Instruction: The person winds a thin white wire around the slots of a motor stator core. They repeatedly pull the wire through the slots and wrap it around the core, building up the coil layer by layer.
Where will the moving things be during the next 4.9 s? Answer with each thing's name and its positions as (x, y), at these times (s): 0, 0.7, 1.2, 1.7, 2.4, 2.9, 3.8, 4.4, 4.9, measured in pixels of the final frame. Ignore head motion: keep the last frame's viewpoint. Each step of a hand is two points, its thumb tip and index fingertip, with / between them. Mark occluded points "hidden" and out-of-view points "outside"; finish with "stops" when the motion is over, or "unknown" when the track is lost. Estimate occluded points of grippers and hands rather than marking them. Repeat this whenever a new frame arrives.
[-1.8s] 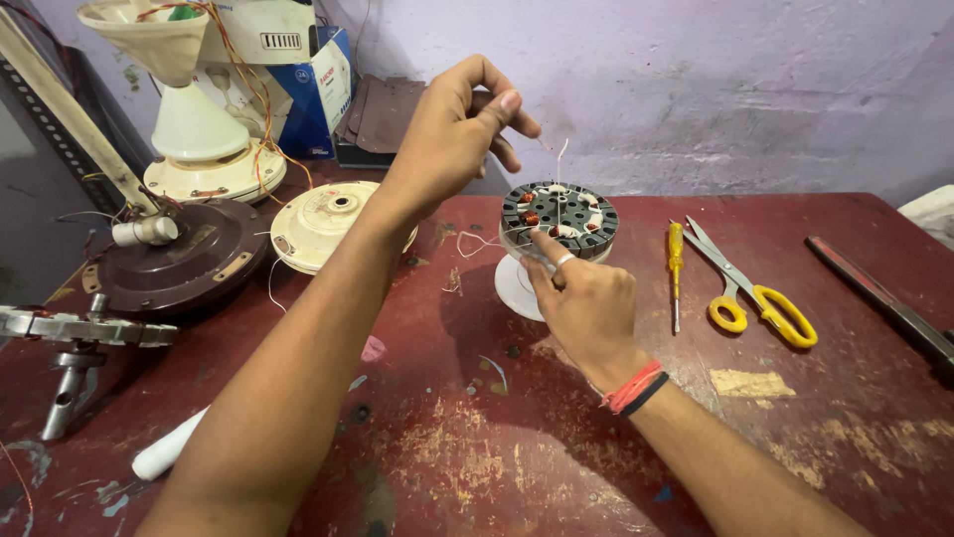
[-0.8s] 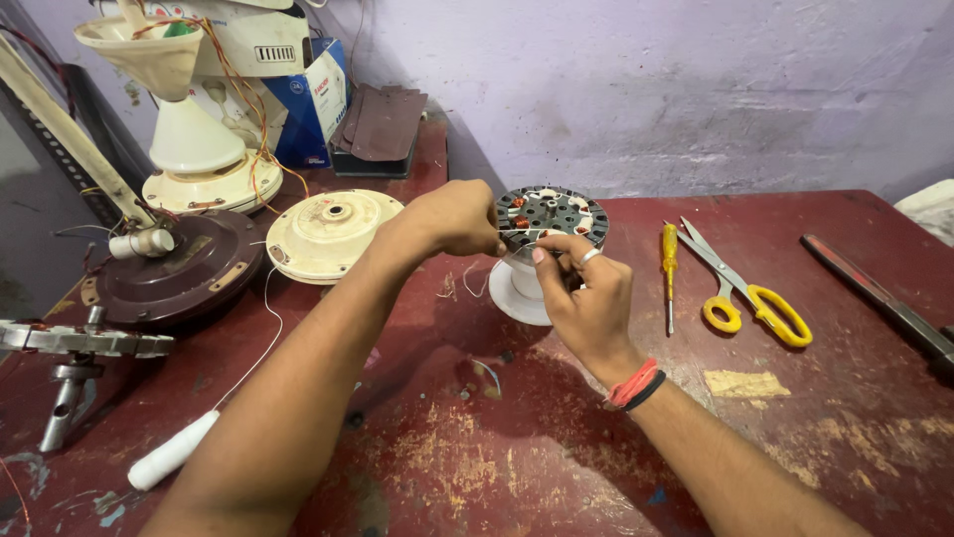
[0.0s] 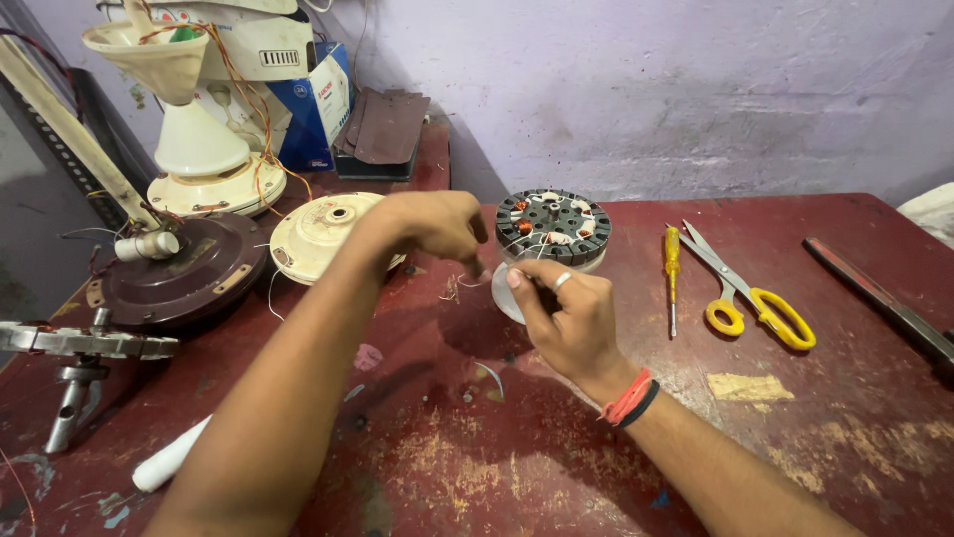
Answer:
thin white wire: (504, 263) (527, 257) (557, 296) (547, 268) (539, 216) (479, 384) (533, 376) (523, 386) (512, 366)
left hand: (473, 280)/(472, 245) (509, 248)/(515, 259) (498, 282)/(555, 314) (528, 280)/(521, 280) (477, 151)/(478, 168) outside/(306, 513) (528, 238)/(536, 229) (538, 224)/(537, 215) (539, 240)/(527, 237)
right hand: (514, 273)/(511, 267) (548, 253)/(539, 255) (538, 275)/(527, 262) (547, 261)/(546, 235) (580, 259)/(591, 246) (507, 304)/(503, 312) (517, 338)/(513, 343) (504, 356)/(505, 367) (503, 401)/(508, 409)

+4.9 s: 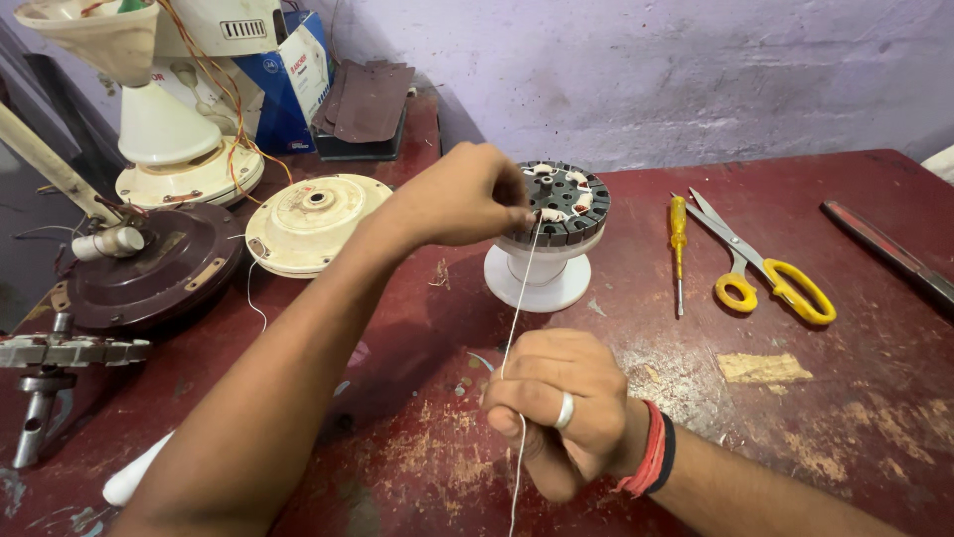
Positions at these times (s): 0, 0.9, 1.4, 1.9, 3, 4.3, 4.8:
thin white wire: (507, 355) (512, 355) (556, 346) (544, 348) (566, 392) (548, 349) (550, 357)
left hand: (533, 218)/(521, 215) (531, 288)/(534, 302) (518, 208)/(536, 189) (538, 216)/(551, 201) (555, 211)/(553, 205) (559, 217)/(557, 203) (563, 216)/(561, 206)
right hand: (494, 398)/(501, 405) (554, 244)/(556, 276) (564, 230)/(560, 205) (566, 274)/(562, 304) (546, 273)/(563, 321) (538, 267)/(552, 290) (538, 280)/(543, 289)

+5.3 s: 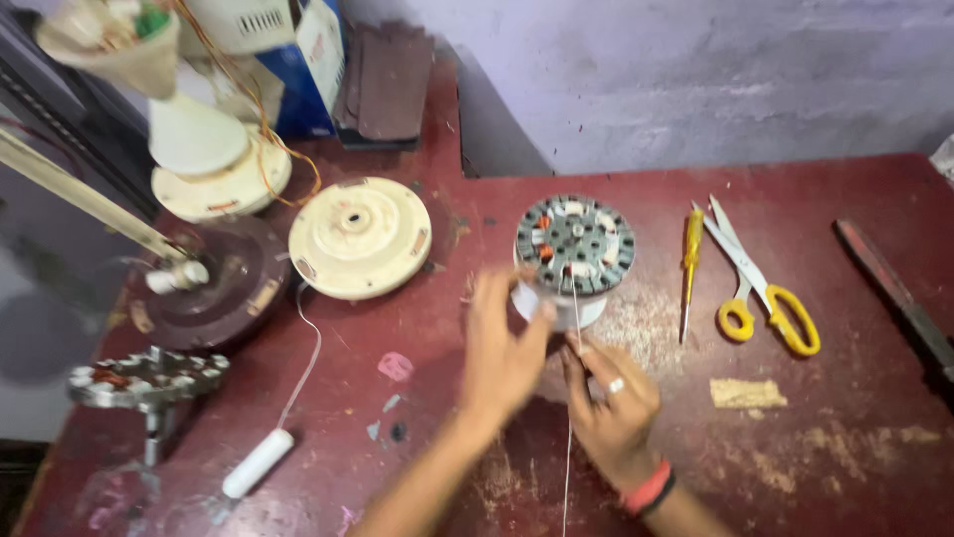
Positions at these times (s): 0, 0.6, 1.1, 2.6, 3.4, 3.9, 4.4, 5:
thin white wire: (569, 410) (511, 432) (469, 392) (489, 327) (467, 344) (578, 343) (591, 318) (586, 314)
left hand: (545, 307)/(529, 277) (394, 469)/(413, 467) (398, 321)/(425, 306) (564, 366)/(573, 383) (562, 342)/(573, 343) (539, 346)/(529, 316) (526, 283)/(532, 262) (532, 285)/(558, 259)
right hand: (570, 352)/(575, 332) (596, 407)/(593, 386) (586, 435)/(599, 396) (568, 335)/(561, 328) (579, 355)/(586, 331) (616, 329)/(615, 324) (626, 307)/(624, 304) (621, 310)/(618, 307)

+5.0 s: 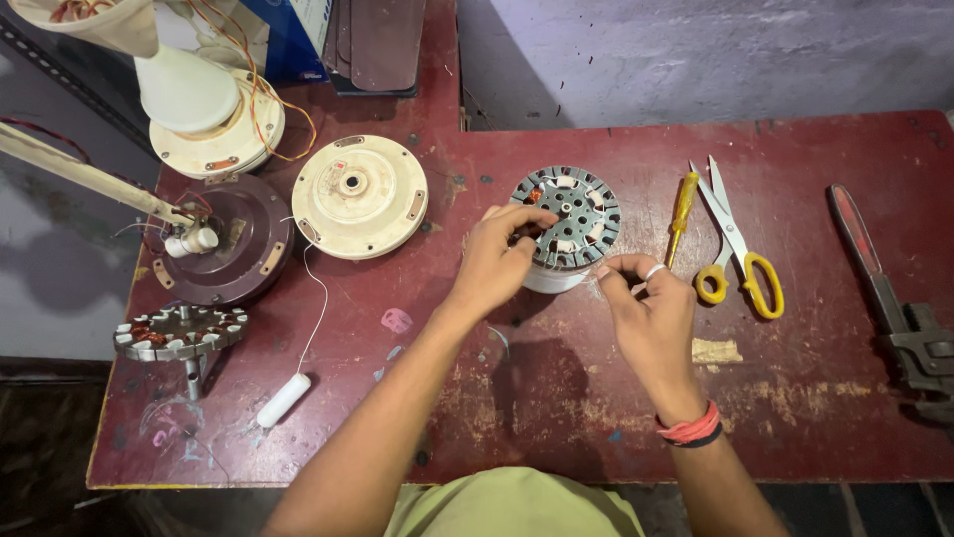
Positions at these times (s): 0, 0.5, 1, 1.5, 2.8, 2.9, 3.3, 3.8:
thin white wire: (574, 273) (569, 271) (553, 269) (515, 271) (529, 307) (525, 306) (523, 330) (573, 314)
left hand: (525, 244)/(551, 219) (539, 239)/(557, 219) (548, 222)/(550, 214) (503, 181)/(507, 186) (433, 283)/(441, 290) (451, 325)/(455, 334) (477, 349)/(483, 356) (544, 352)/(545, 353)
right hand: (606, 271)/(605, 266) (590, 270)/(595, 263) (564, 279)/(570, 267) (536, 289)/(537, 281) (539, 327)/(532, 325) (541, 335)/(536, 326) (582, 323)/(561, 300) (573, 310)/(531, 316)

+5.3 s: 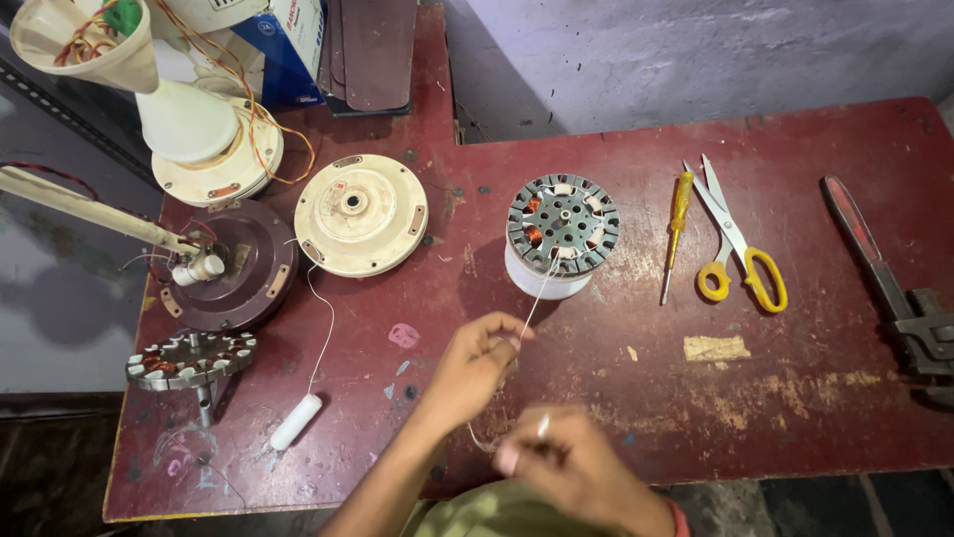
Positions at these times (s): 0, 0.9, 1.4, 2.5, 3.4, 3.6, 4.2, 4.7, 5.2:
thin white wire: (529, 318) (552, 373) (536, 320) (463, 323) (463, 326) (465, 324) (463, 324) (471, 348) (498, 325)
left hand: (518, 345)/(531, 341) (536, 420)/(559, 402) (502, 307)/(499, 276) (561, 261)/(541, 251) (555, 266)/(535, 253) (553, 266)/(562, 267) (364, 346)/(379, 346) (317, 318)/(328, 285) (484, 290)/(492, 273)
right hand: (508, 462)/(512, 468) (538, 324)/(530, 280) (570, 308)/(576, 330) (545, 307)/(550, 321) (546, 310)/(547, 327) (548, 305)/(552, 326) (564, 293)/(554, 311) (551, 364)/(568, 336) (536, 372)/(559, 361)

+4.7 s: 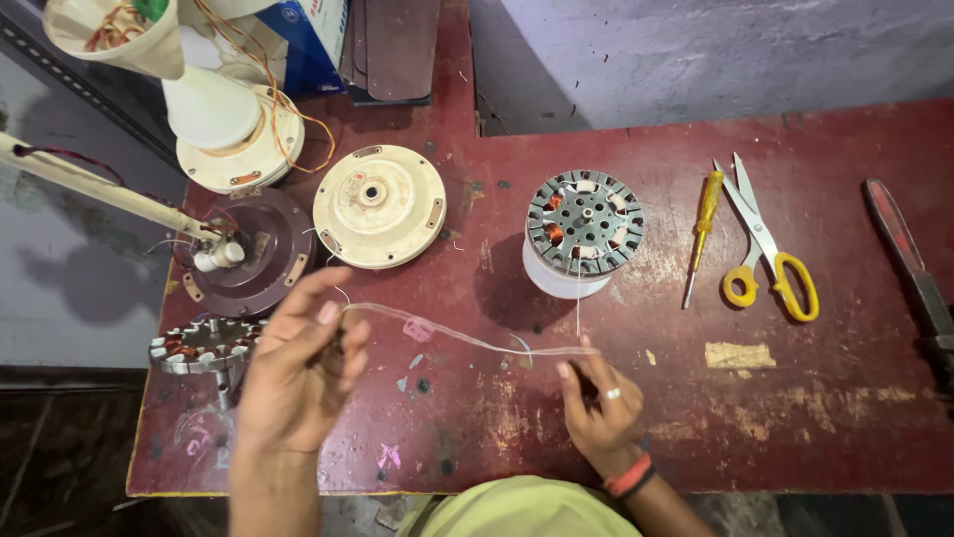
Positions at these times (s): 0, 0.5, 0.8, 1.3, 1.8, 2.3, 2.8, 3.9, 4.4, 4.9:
thin white wire: (484, 345) (512, 323) (527, 341) (531, 316) (498, 275) (494, 279) (530, 280) (569, 309) (573, 300) (561, 283)
left hand: (333, 309)/(344, 277) (499, 287)/(509, 269) (524, 303)/(537, 293) (541, 318)/(531, 281) (573, 303)/(578, 319) (563, 299)/(556, 313) (551, 302)/(550, 318) (575, 335)/(575, 333) (574, 338)/(570, 331) (556, 313)/(551, 316)
right hand: (565, 364)/(584, 336) (550, 372)/(575, 363) (554, 370)/(539, 361) (587, 302)/(580, 298) (582, 290)/(577, 286) (582, 288)/(577, 288) (627, 261)/(633, 253) (608, 281)/(611, 275) (620, 253)/(623, 248) (596, 272)/(604, 260)

